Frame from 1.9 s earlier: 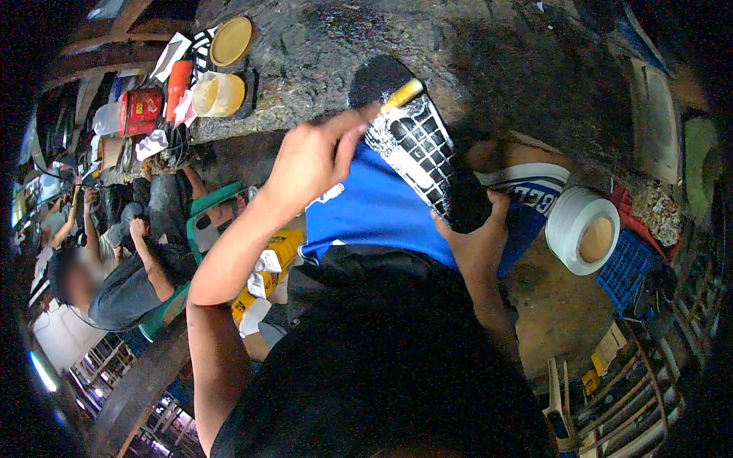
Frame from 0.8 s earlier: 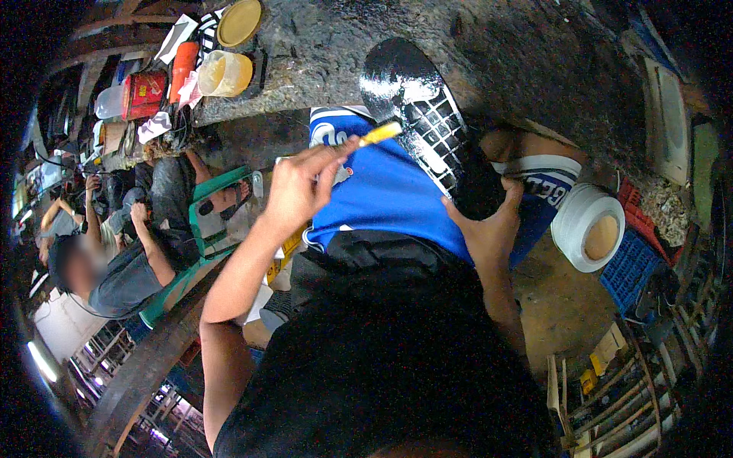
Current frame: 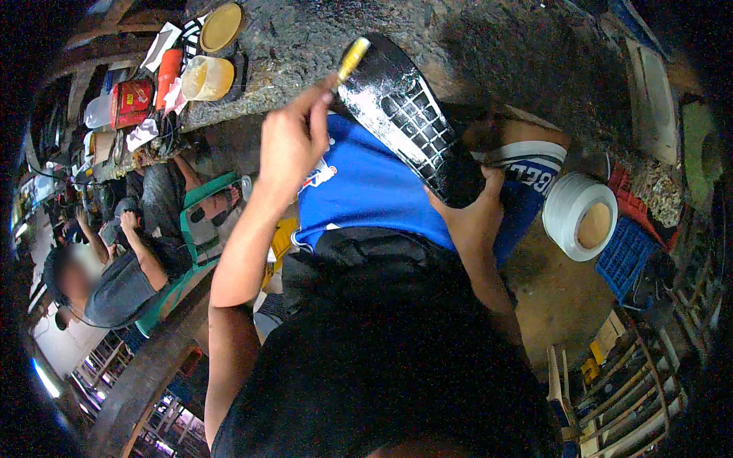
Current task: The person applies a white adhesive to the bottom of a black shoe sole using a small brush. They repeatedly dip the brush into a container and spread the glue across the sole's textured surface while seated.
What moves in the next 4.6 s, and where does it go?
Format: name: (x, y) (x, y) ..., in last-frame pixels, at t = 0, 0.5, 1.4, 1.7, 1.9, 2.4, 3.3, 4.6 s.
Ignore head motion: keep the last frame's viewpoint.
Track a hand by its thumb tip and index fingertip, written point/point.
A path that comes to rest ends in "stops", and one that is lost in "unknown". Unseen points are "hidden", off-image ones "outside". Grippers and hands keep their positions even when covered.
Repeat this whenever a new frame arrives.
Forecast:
black shoe sole: (410, 120) (409, 120) (413, 53) (403, 57) (399, 58) (392, 58) (397, 69) (401, 77)
small yellow glue brush: (345, 69) (353, 52) (164, 98) (179, 87) (163, 95) (370, 125) (324, 60) (396, 146)
left hand: (322, 100)/(331, 84) (320, 74)/(332, 56) (150, 126)/(152, 108) (163, 110)/(169, 92) (146, 128)/(144, 115) (328, 162)/(340, 135) (296, 90)/(305, 72) (363, 168)/(376, 153)
right hand: (432, 188)/(482, 165) (431, 188)/(482, 165) (422, 130)/(490, 105) (427, 135)/(471, 102) (477, 131)/(460, 104) (448, 113)/(420, 89) (445, 125)/(430, 96) (475, 134)/(441, 109)

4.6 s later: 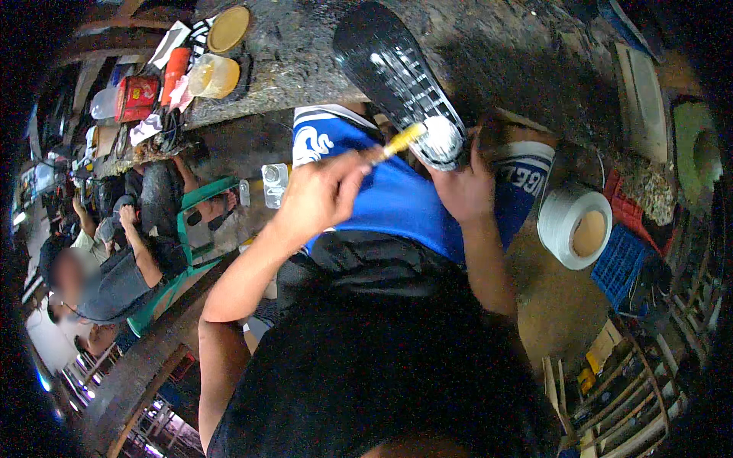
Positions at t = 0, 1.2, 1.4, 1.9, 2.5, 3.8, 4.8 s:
black shoe sole: (399, 82) (418, 69) (428, 67) (416, 71) (405, 71) (408, 74) (407, 80)
small yellow glue brush: (392, 148) (408, 145) (404, 167) (200, 85) (222, 112) (438, 111) (398, 140)
left hand: (359, 169)/(372, 154) (377, 176)/(386, 158) (362, 201)/(367, 183) (175, 112)/(185, 87) (207, 146)/(211, 123) (393, 128)/(418, 116) (368, 168)/(378, 152)
right hand: (468, 138)/(436, 114) (479, 122)/(455, 109) (477, 124)/(469, 102) (497, 108)/(459, 90) (500, 107)/(439, 80) (507, 107)/(447, 79) (511, 110)/(463, 78)

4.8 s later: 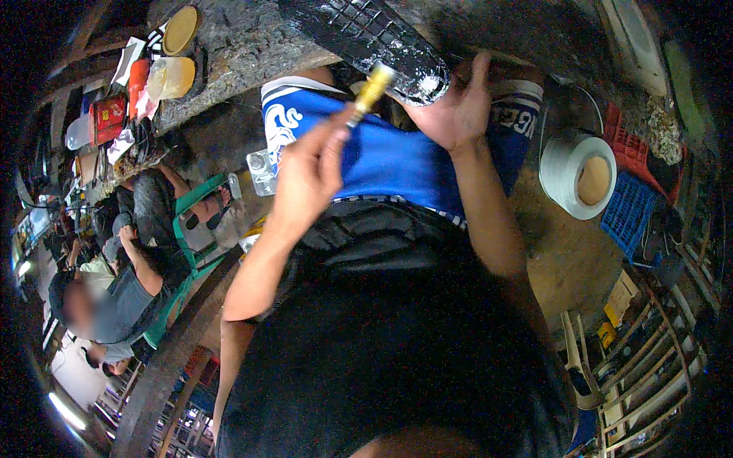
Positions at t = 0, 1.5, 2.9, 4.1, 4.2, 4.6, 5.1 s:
small yellow glue brush: (366, 98) (460, 117) (395, 88) (314, 70) (344, 101) (380, 106) (404, 93)
left hand: (339, 133)/(347, 115) (416, 150)/(428, 132) (361, 118)/(373, 100) (301, 108)/(305, 88) (313, 140)/(316, 128) (352, 141)/(358, 121) (363, 122)/(373, 106)
right hand: (487, 49)/(422, 19) (472, 56)/(401, 43) (486, 53)/(397, 39) (475, 55)/(403, 32) stops

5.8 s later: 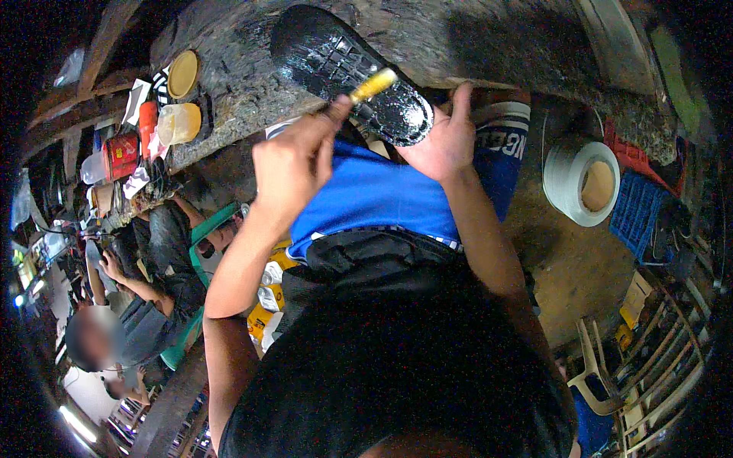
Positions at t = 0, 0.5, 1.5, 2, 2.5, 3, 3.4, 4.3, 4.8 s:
black shoe sole: (349, 74) (352, 75) (370, 64) (367, 86) (358, 96) (353, 102) (351, 103) (352, 107) (361, 105)
small yellow glue brush: (362, 92) (343, 76) (140, 165) (109, 138) (210, 154) (287, 74) (347, 112) (307, 78) (330, 91)
left hand: (330, 130)/(349, 101) (320, 102)/(328, 89) (128, 180)/(125, 168) (108, 172)/(108, 157) (200, 192)/(201, 168) (269, 117)/(271, 102) (331, 150)/(342, 129) (282, 111)/(286, 101) (304, 123)/(314, 103)
right hand: (448, 81)/(384, 81) (459, 87)/(396, 76) (449, 87)/(411, 71) (460, 96)/(417, 85) (466, 100)/(409, 97) (464, 100)/(404, 93) (458, 99)/(407, 91) (462, 102)/(407, 93) (469, 104)/(414, 97)

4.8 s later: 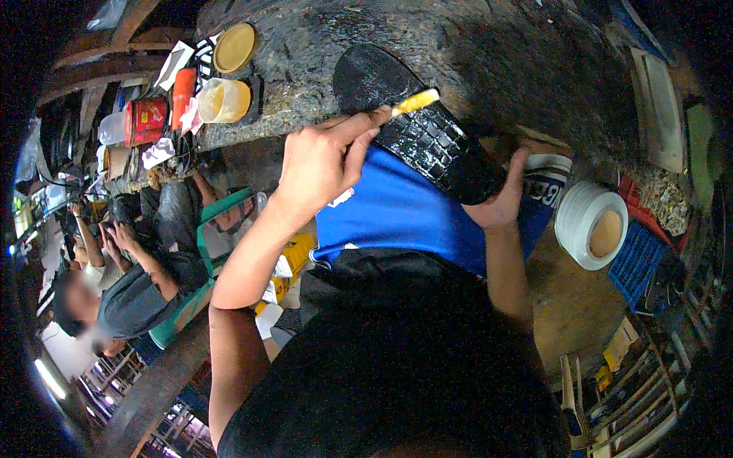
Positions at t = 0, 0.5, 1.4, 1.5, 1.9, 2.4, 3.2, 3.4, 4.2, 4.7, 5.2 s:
small yellow glue brush: (402, 108) (323, 52) (345, 66) (374, 75) (393, 105) (429, 133) (467, 240) (418, 183) (279, 56) (212, 105) (130, 119)
left hand: (368, 134)/(383, 115) (315, 74)/(317, 70) (314, 86)/(324, 71) (340, 92)/(354, 78) (360, 124)/(377, 113) (385, 150)/(410, 141) (428, 255)/(441, 242) (387, 216)/(398, 193) (266, 80)/(262, 65) (187, 133)/(197, 108) (127, 162)/(122, 145)
right hand: (517, 146)/(469, 128) (528, 148)/(481, 124) (527, 145)/(479, 119) (527, 145)/(478, 118) (517, 137)/(454, 121) (517, 137)/(452, 121) (496, 150)/(450, 128) (503, 139)/(458, 126) (496, 139)/(443, 131) (501, 140)/(456, 122) (495, 146)/(456, 129)

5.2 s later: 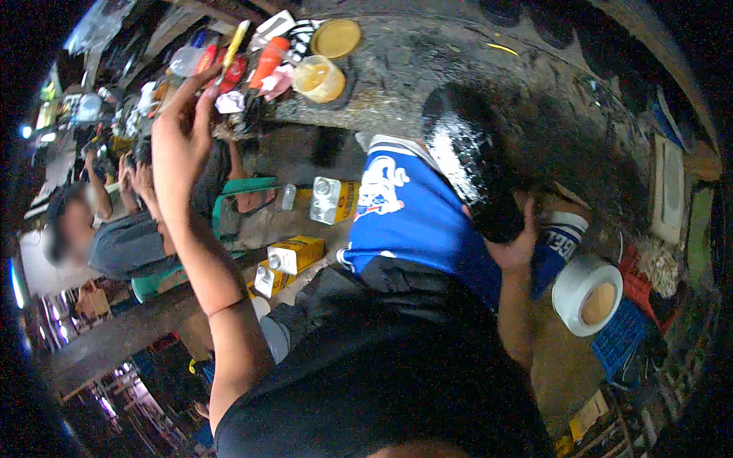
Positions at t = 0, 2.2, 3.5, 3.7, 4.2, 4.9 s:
black shoe sole: (473, 160) (459, 164) stops
small yellow glue brush: (230, 53) (426, 93) (451, 233) (398, 126) (407, 137) (432, 228)
left hand: (209, 90)/(209, 74) (408, 105)/(409, 99) (422, 239)/(430, 233) (375, 152)/(380, 144) (381, 154)/(389, 143) (401, 237)/(410, 229)
right hand: (529, 197)/(501, 175) (510, 206)/(485, 193) (507, 199)/(481, 187) (506, 197)/(480, 184) stops

